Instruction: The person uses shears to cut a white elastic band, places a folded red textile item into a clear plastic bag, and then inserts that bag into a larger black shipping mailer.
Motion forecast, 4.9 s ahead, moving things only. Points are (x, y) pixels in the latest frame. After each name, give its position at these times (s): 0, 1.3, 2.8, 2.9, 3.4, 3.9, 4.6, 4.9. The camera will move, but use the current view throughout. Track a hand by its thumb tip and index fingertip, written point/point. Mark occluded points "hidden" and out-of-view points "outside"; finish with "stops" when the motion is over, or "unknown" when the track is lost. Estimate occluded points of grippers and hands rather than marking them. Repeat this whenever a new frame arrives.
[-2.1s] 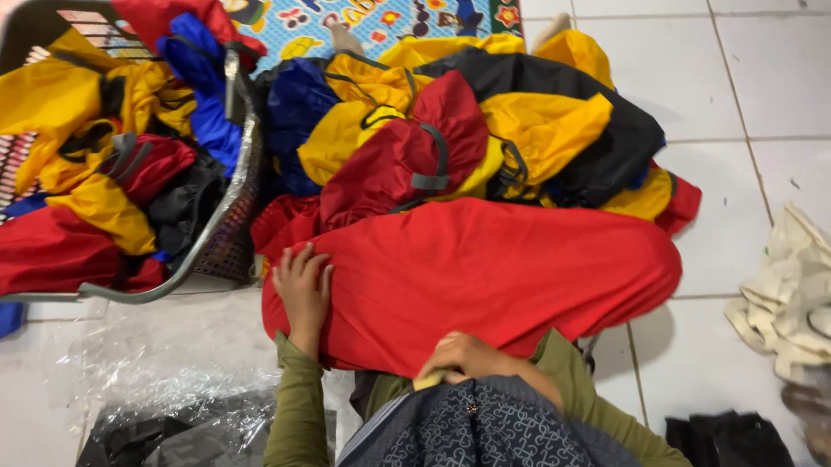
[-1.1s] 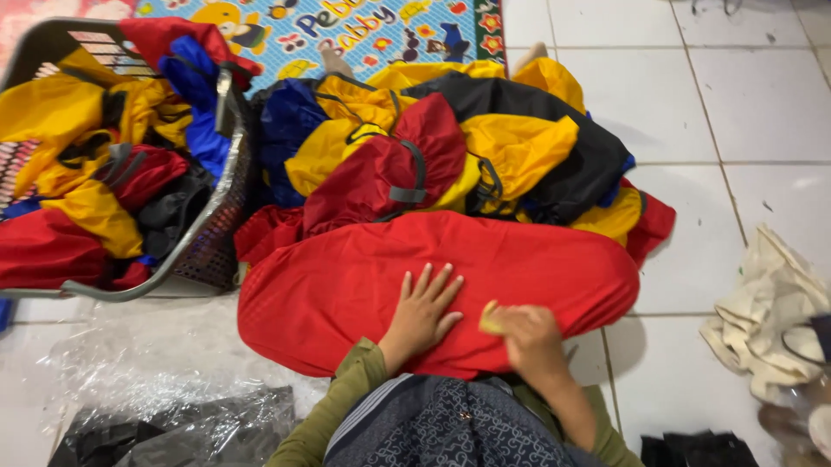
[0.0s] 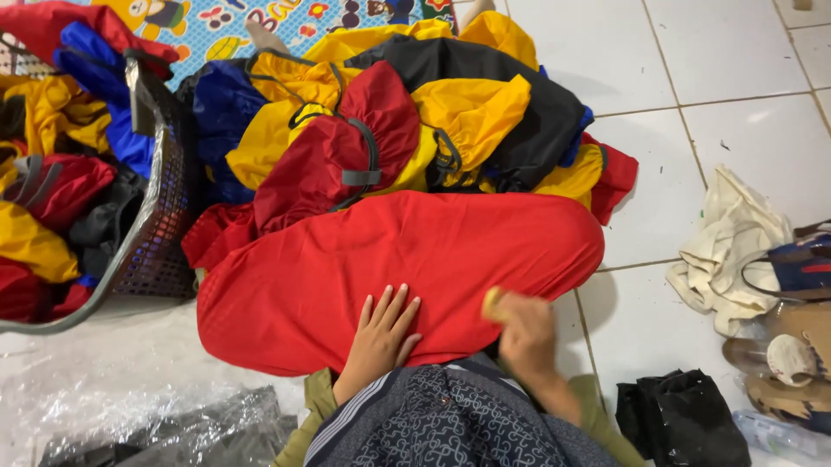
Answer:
small yellow sponge: (495, 305) (363, 296) (267, 321) (258, 267) (231, 289) (298, 234) (441, 210) (377, 316)
left hand: (420, 335)/(420, 299) (401, 354)/(320, 322) (392, 361)/(328, 340) (389, 362)/(326, 338) (386, 363)/(331, 336) (379, 362)/(339, 329) (376, 363)/(341, 329) (386, 356)/(338, 328)
right hand: (523, 318)/(496, 314) (370, 292)/(365, 291) (264, 321)/(272, 304) (259, 269)/(274, 262) (234, 295)/(250, 279) (300, 238)/(316, 235) (434, 225)/(455, 225) (392, 315)/(394, 309)

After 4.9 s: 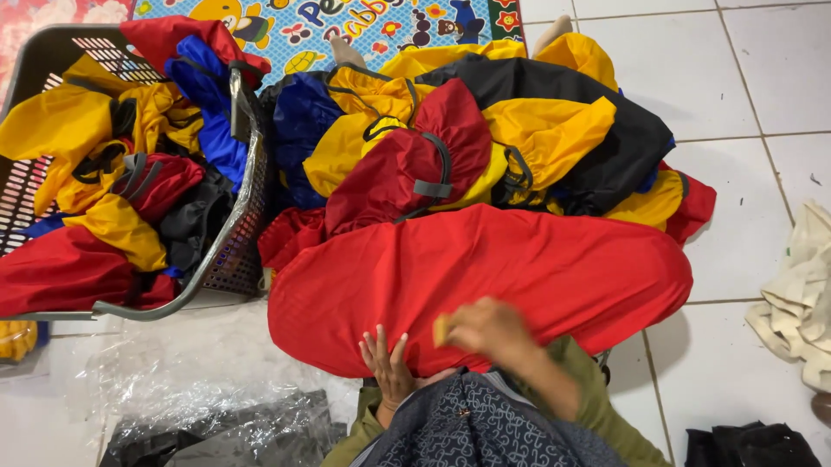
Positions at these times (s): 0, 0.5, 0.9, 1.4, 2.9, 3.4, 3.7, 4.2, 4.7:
red fabric seat cover with grey elastic trim: (475, 285) (475, 285) (470, 299) (464, 298) (499, 281) (511, 282) (591, 351) (494, 287) (499, 292)
small yellow sponge: (443, 330) (482, 336) (742, 279) (677, 266) (676, 267) (812, 277) outside (785, 260) (655, 312)
left hand: (450, 371)/(405, 338) (454, 370)/(410, 331) (289, 324)/(272, 317) (257, 310)/(283, 307) (395, 327)/(369, 287) unknown
right hand: (458, 330)/(461, 324) (497, 339)/(513, 331) (735, 275)/(748, 292) (678, 261)/(687, 271) (681, 264)/(687, 276) outside outside (791, 279)/(776, 252) (655, 314)/(656, 323)

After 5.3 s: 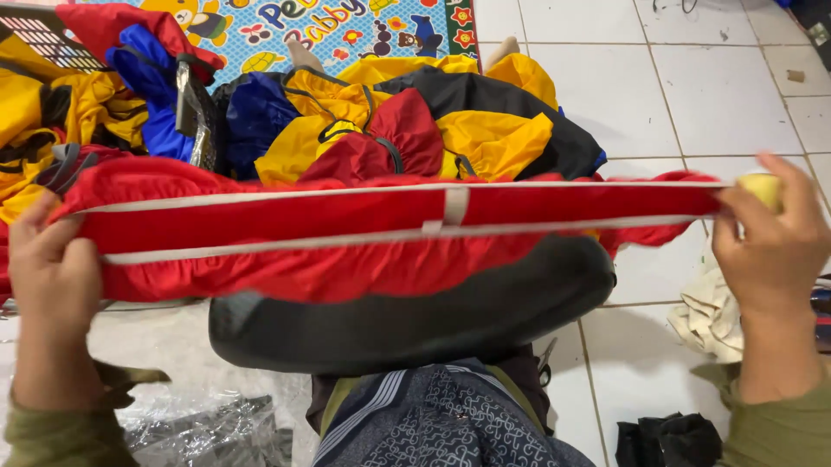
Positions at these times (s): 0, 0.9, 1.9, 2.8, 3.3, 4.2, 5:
red fabric seat cover with grey elastic trim: (390, 227) (417, 248) (397, 271) (369, 280) (396, 278) (398, 279) (409, 275)
small yellow sponge: (758, 193) (707, 256) (525, 281) (551, 229) (494, 223) (394, 270) (316, 281)
left hand: (106, 253)/(121, 222) (173, 349)/(175, 353) (467, 298)/(478, 287) (436, 314)/(441, 314) (445, 321)/(451, 320) (383, 329)/(373, 320) (354, 315)/(268, 322)
right hand: (715, 216)/(699, 203) (691, 269)/(685, 273) (550, 297)/(549, 265) (551, 244)/(542, 236) (495, 238)/(492, 214) (402, 271)/(393, 259) (328, 278)/(321, 270)

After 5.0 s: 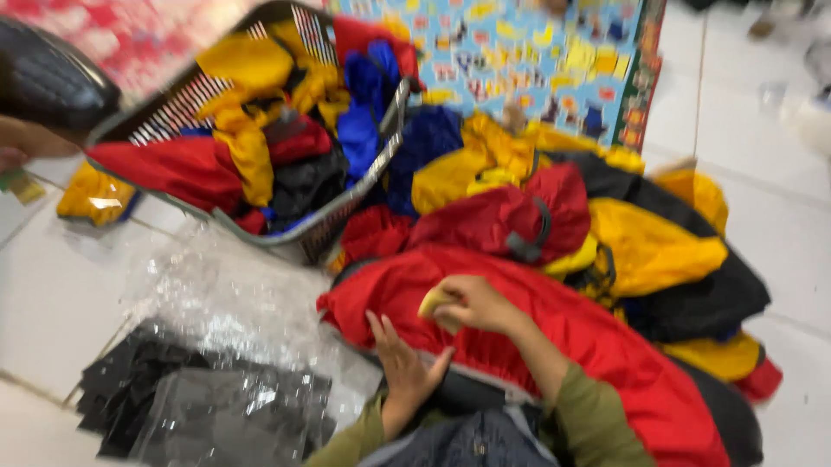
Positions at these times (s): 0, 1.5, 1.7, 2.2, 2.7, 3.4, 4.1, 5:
small yellow sponge: (435, 302) (388, 310) (412, 266) (424, 259) (436, 283) (585, 307) (595, 411) outside
left hand: (451, 349)/(385, 321) (397, 324)/(373, 294) (379, 321)/(351, 296) (386, 327)/(352, 295) (385, 326)/(354, 293) (477, 378)/(485, 356) (520, 411)/(530, 376) (628, 466)/(643, 452)
right hand: (447, 305)/(444, 295) (386, 316)/(384, 310) (413, 270)/(417, 270) (431, 264)/(434, 262) (437, 290)/(440, 288) (581, 319)/(594, 313) (606, 428)/(613, 420) outside

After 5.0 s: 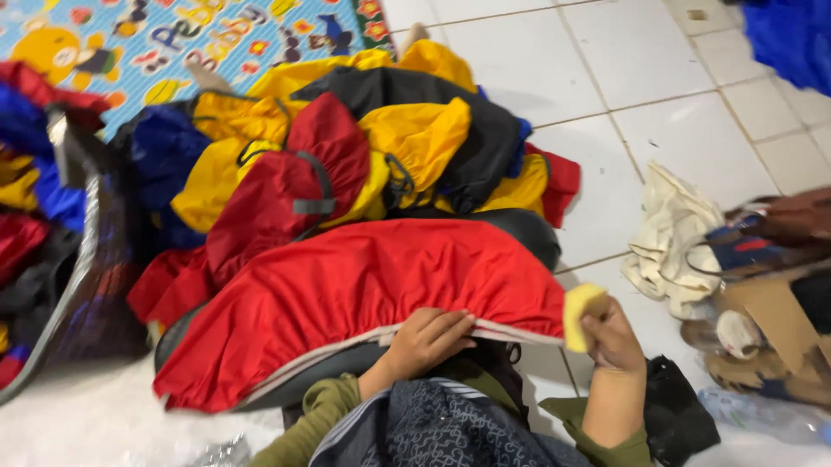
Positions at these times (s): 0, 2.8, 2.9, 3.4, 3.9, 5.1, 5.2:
red fabric seat cover with grey elastic trim: (364, 288) (359, 275) (359, 269) (377, 283) (360, 293) (356, 290) (339, 292)
small yellow sponge: (583, 315) (402, 310) (401, 316) (275, 267) (390, 189) (458, 309) (398, 321)
left hand: (473, 336)/(473, 320) (336, 311)/(329, 313) (386, 331)/(360, 292) (396, 331)/(383, 307) (388, 333)/(377, 301) (446, 353)/(409, 310) (419, 341)/(383, 309)
right hand: (578, 317)/(574, 311) (406, 320)/(410, 302) (408, 327)/(404, 302) (286, 265)/(295, 260) (390, 206)/(395, 200) (428, 321)/(444, 307) (379, 334)/(393, 322)

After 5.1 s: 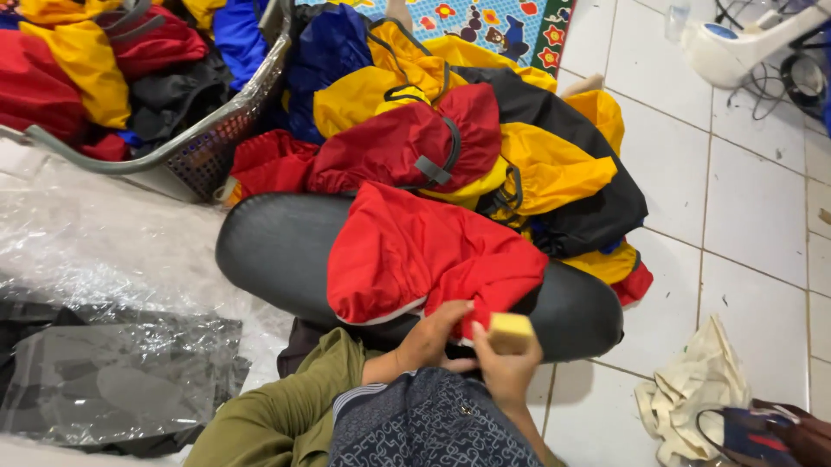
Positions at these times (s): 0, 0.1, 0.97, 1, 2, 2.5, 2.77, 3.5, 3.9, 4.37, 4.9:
red fabric seat cover with grey elastic trim: (431, 259) (419, 253) (400, 249) (401, 250) (394, 251) (375, 258) (412, 285) (411, 277) (411, 276) (459, 269) (463, 274)
small yellow sponge: (510, 331) (460, 308) (438, 274) (422, 282) (507, 243) (478, 249) (353, 284) (384, 267) (555, 280) (444, 287) (419, 262)
left hand: (478, 361)/(471, 305) (458, 336)/(444, 291) (428, 332)/(430, 301) (433, 341)/(428, 306) (390, 308)/(386, 273) (306, 279)/(296, 250) (337, 291)/(334, 255) (345, 292)/(320, 257) (342, 279)/(341, 246) (422, 353)/(432, 349) (426, 345)/(435, 339)
right hand: (478, 324)/(496, 321) (437, 309)/(455, 307) (438, 285)/(446, 288) (423, 287)/(440, 294) (509, 232)/(510, 256) (483, 241)/(485, 261) (350, 285)/(369, 288) (379, 279)/(391, 283) (558, 275)/(568, 299) (453, 304)/(457, 307) (417, 275)/(435, 278)

